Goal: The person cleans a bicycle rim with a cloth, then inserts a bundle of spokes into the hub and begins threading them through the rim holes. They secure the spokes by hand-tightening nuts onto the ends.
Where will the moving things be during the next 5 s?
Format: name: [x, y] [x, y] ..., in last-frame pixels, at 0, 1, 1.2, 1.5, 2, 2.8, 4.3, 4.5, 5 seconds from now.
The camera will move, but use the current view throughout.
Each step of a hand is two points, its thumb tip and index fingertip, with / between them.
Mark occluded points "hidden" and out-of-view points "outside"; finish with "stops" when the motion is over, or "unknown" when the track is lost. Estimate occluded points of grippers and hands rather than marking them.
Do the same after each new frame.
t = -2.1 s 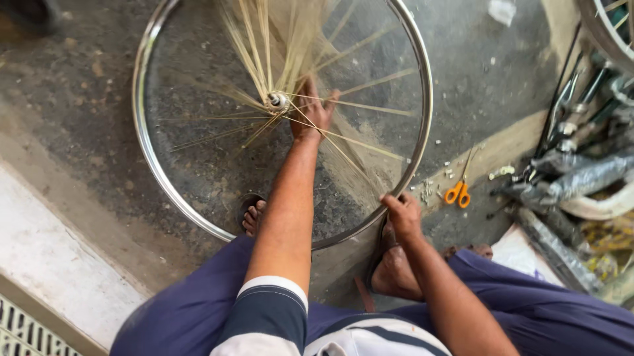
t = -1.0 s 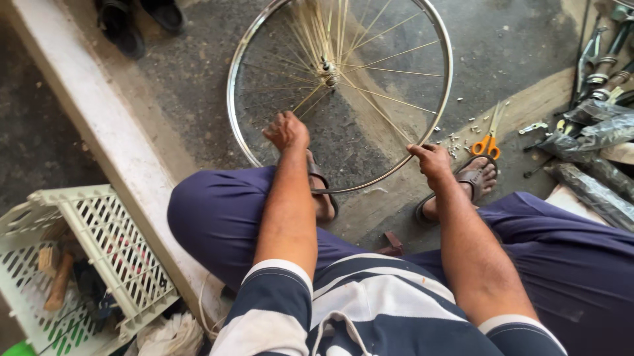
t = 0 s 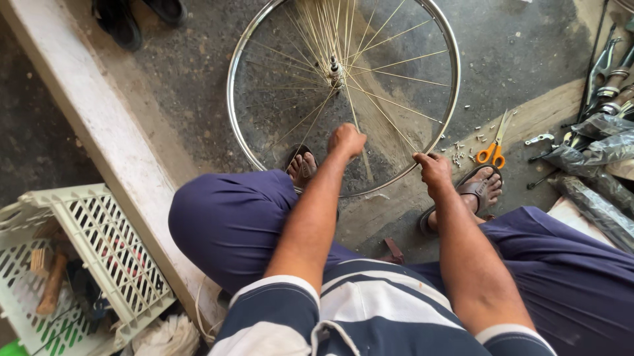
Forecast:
silver bicycle wheel rim with hub and spokes: [343, 78] [344, 79] [344, 77] [343, 78] [340, 77] [327, 79] [331, 76] [333, 73] [335, 71]
thin brass-colored spoke: [358, 131] [361, 118] stops
thin brass-colored spoke: hidden [307, 104] [337, 121] [371, 124] [365, 126] [371, 117] stops
left hand: [362, 133]/[354, 134] [292, 94]/[303, 95] [347, 121]/[355, 130] [392, 139]/[394, 146] [396, 161]/[394, 166] [404, 148]/[400, 154] [407, 154]/[403, 155] [408, 155]/[404, 153] [412, 153]/[406, 153]
right hand: [415, 154]/[417, 159] [422, 157]/[424, 162] [419, 156]/[423, 161] [413, 156]/[415, 161] [430, 151]/[430, 148] [429, 155]/[431, 155] [408, 160]/[410, 161] [405, 162]/[409, 161] [417, 170]/[413, 165]

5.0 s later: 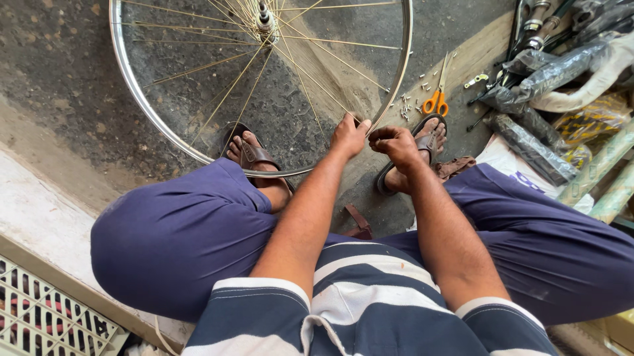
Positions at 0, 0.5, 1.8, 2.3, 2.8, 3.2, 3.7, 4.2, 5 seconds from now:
silver bicycle wheel rim with hub and spokes: [263, 30] [264, 29] [265, 30] [266, 30] [263, 32] [270, 35] [251, 40] [254, 45] [250, 40]
thin brass-colored spoke: [305, 89] [305, 89] [305, 89] [305, 89] [305, 89] [307, 87] [316, 77] stops
thin brass-colored spoke: [316, 85] [316, 83] [317, 81] [318, 82] [318, 84] [331, 83] hidden hidden hidden
left hand: [368, 123]/[361, 123] [370, 120]/[360, 124] [372, 120]/[364, 123] [372, 121]/[365, 120] [371, 116]/[361, 125] [333, 128]/[324, 118] [353, 124]/[349, 121] [356, 123]/[351, 122] [356, 125]/[354, 126]
right hand: [375, 142]/[371, 137] [376, 144]/[372, 137] [377, 134]/[375, 129] [375, 131]/[373, 128] [373, 131]/[371, 127] [381, 122]/[379, 117] [375, 131]/[375, 126] [359, 138]/[360, 135] [359, 135]/[363, 132]

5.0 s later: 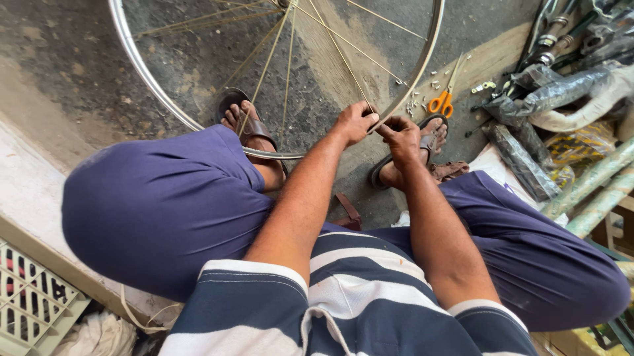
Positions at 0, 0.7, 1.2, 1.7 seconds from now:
silver bicycle wheel rim with hub and spokes: [277, 4] outside outside [290, 2]
right hand: [377, 126]/[381, 124] [487, 131]/[484, 169] [503, 139]/[491, 163] [480, 101]/[469, 123]

